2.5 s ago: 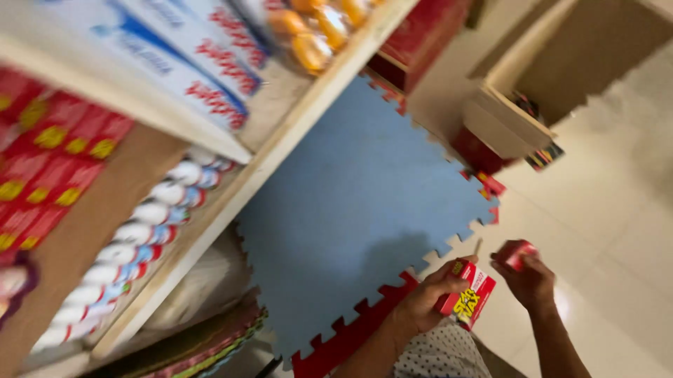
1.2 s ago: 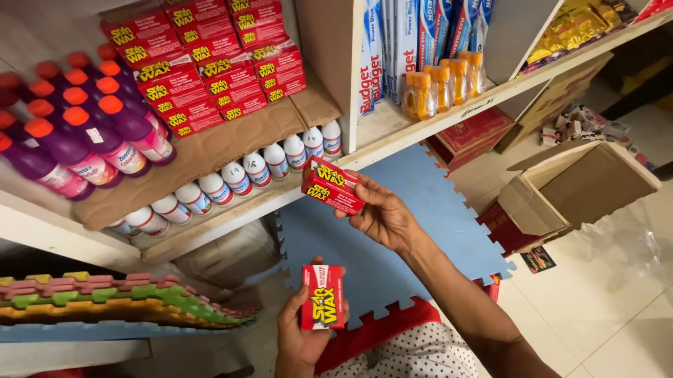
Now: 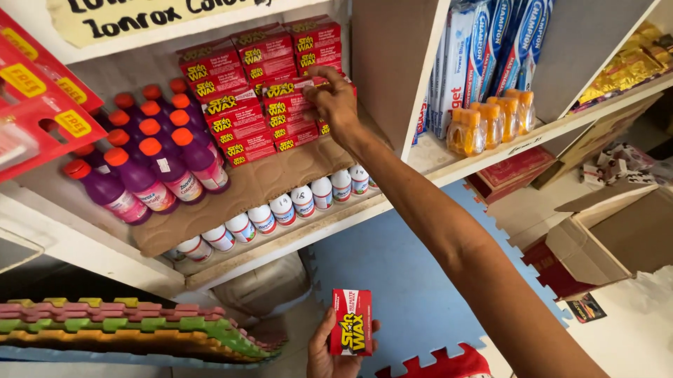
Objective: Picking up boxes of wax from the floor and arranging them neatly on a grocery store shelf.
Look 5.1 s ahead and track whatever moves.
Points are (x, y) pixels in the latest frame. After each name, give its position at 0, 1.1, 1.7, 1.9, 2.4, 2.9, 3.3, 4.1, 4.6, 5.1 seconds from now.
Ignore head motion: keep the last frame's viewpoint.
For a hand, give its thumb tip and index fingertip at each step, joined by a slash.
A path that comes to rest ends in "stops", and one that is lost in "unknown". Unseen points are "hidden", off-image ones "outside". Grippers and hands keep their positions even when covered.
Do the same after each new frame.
red Star Wax box: (289, 91) (292, 105) (282, 115) stops
red Star Wax box: (351, 322) (351, 308) (335, 288) (336, 288) (347, 302) (363, 285) (356, 277) (353, 258) (352, 241) (343, 212)
left hand: (329, 312)/(343, 300) (327, 297)/(353, 286) (306, 281)/(332, 264) (310, 280)/(339, 263) (322, 282)/(344, 279) (324, 284)/(357, 275) (331, 303)/(334, 270) (332, 294)/(317, 260) (321, 278)/(319, 259) (316, 247)/(315, 233)
right hand: (308, 89)/(309, 71) (306, 108)/(305, 91) (333, 179)/(335, 164) (350, 223)/(346, 217) (392, 297)/(359, 272) (390, 289)/(370, 266) (390, 302)/(377, 263) (379, 290)/(371, 246) (378, 268)/(375, 229) (363, 224)/(361, 205)

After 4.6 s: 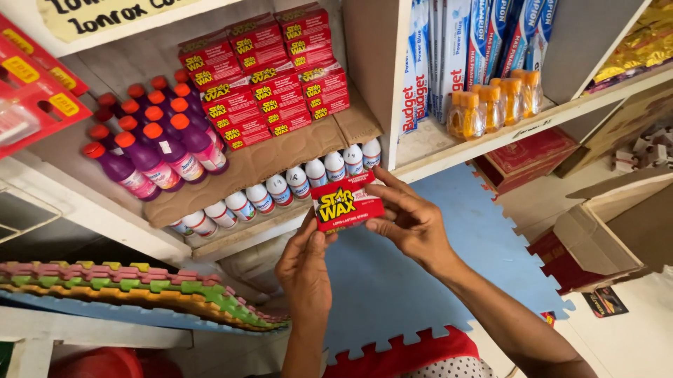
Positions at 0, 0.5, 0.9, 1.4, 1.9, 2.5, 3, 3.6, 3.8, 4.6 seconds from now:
red Star Wax box: (347, 202) (340, 173) (332, 93) (320, 65) (319, 68) (316, 68) stops
left hand: (315, 236)/(315, 218) (312, 206)/(313, 194) (303, 171)/(280, 145) (285, 137)/(261, 97) (285, 126)/(283, 81) (284, 127)/(294, 85) (284, 131)/(293, 86) (285, 131)/(293, 88) (282, 135)/(292, 93) (246, 155)/(215, 136)
right hand: (370, 227)/(368, 188) (358, 185)/(358, 167) (344, 97)/(345, 86) (335, 73)/(334, 49) (334, 76)/(336, 53) (334, 75)/(335, 55) (335, 76)/(342, 54) (345, 103)/(344, 65) (344, 106)/(343, 68) (348, 127)/(349, 92)

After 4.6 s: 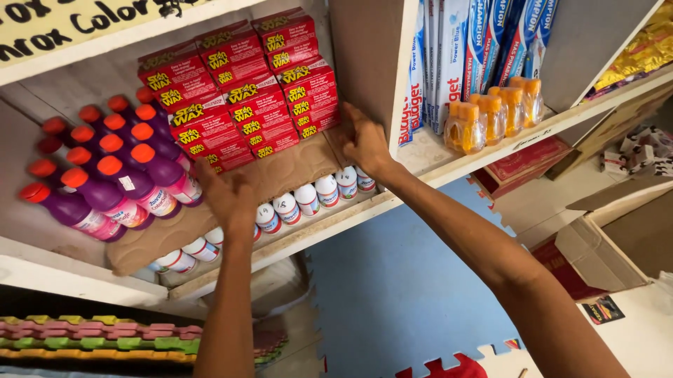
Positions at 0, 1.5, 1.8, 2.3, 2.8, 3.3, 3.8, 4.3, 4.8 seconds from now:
left hand: (239, 175)/(202, 156) (232, 184)/(181, 156) (228, 184)/(188, 154) (230, 183)/(187, 155) (227, 184)/(188, 154) (233, 187)/(191, 154) (231, 187)/(190, 158) (236, 185)/(190, 164) (236, 182)/(189, 164)
right hand: (349, 141)/(348, 103) (340, 134)/(345, 97) (340, 135)/(346, 98) (337, 135)/(344, 93) (341, 138)/(345, 97) stops

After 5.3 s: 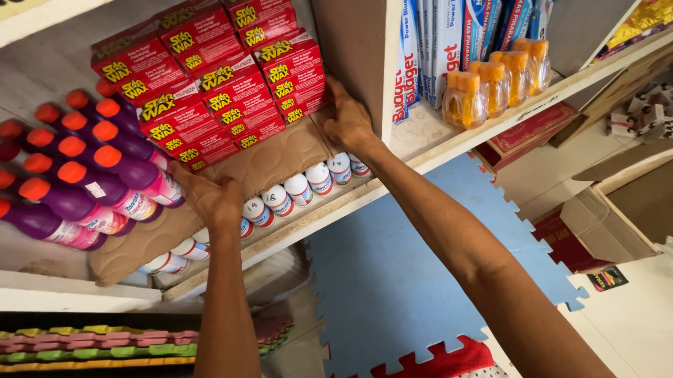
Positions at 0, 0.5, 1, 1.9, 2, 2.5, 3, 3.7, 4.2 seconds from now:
left hand: (224, 176)/(171, 160) (225, 178)/(170, 161) (224, 176)/(170, 161) (217, 181)/(152, 147) (217, 178)/(150, 147) (211, 178)/(144, 140) (209, 180)/(146, 142) (209, 179)/(143, 144) (206, 176)/(149, 149)
right hand: (331, 121)/(330, 73) (331, 118)/(325, 75) (332, 118)/(324, 74) (329, 119)/(319, 61) (326, 118)/(324, 58) (329, 121)/(321, 53) (325, 120)/(317, 54) (330, 125)/(313, 57) (326, 125)/(319, 64)

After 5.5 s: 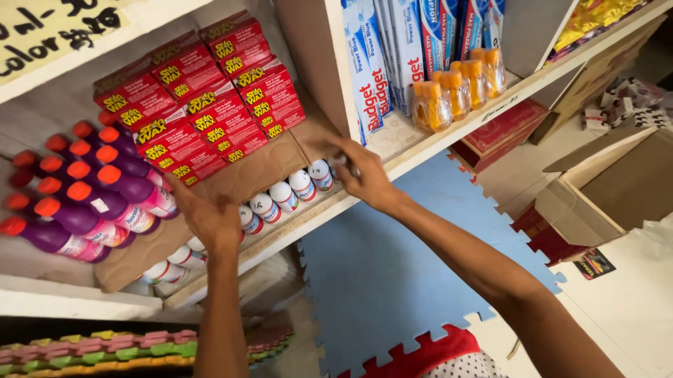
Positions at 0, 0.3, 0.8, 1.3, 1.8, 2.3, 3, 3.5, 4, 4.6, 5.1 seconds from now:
red Star Wax box: hidden hidden hidden (509, 297) (509, 297) (509, 297) (509, 297) (525, 319) (578, 288) (495, 294) (435, 313)
left hand: (222, 197)/(162, 177) (283, 243)/(243, 219) (358, 298)/(329, 273) (445, 291)/(426, 253) (543, 363)/(550, 341) (485, 340)/(479, 332) (489, 340)/(480, 337) (494, 342)/(488, 334) (540, 321)/(518, 284) (483, 304)/(451, 256) (427, 324)/(386, 275)
right hand: (337, 167)/(328, 137) (403, 213)/(404, 185) (530, 263)/(544, 247) (560, 301)/(566, 292) (526, 347)/(524, 342) (498, 337)/(498, 329) (473, 315)/(473, 312) (521, 324)/(525, 319) (575, 305)/(612, 299) (494, 312)/(528, 296) (468, 341)/(463, 287)

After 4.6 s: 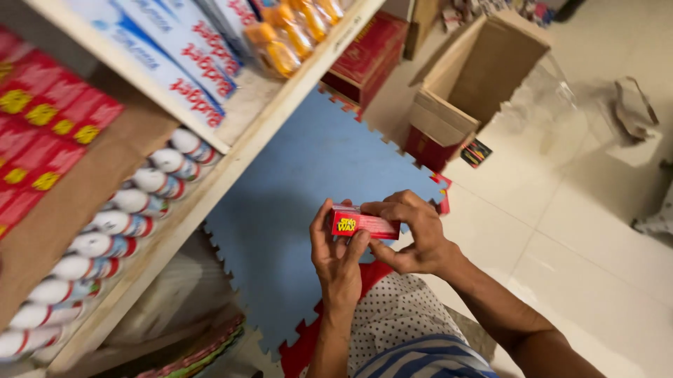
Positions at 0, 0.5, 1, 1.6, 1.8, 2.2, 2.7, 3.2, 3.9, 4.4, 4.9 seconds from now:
red Star Wax box: (364, 223) (312, 261) (235, 283) (154, 309) (144, 316) (137, 299) (24, 267) outside outside outside outside
left hand: (363, 234)/(331, 203) (312, 272)/(267, 244) (231, 311)/(197, 277) (151, 346)/(120, 303) (150, 350)/(109, 309) (145, 335)/(94, 311) (7, 317)/outside outside outside outside outside
right hand: (370, 237)/(385, 215) (344, 272)/(334, 228) (277, 285)/(270, 245) (210, 320)/(183, 276) (207, 322)/(174, 275) (198, 298)/(168, 270) (82, 249)/(68, 230) outside outside outside outside

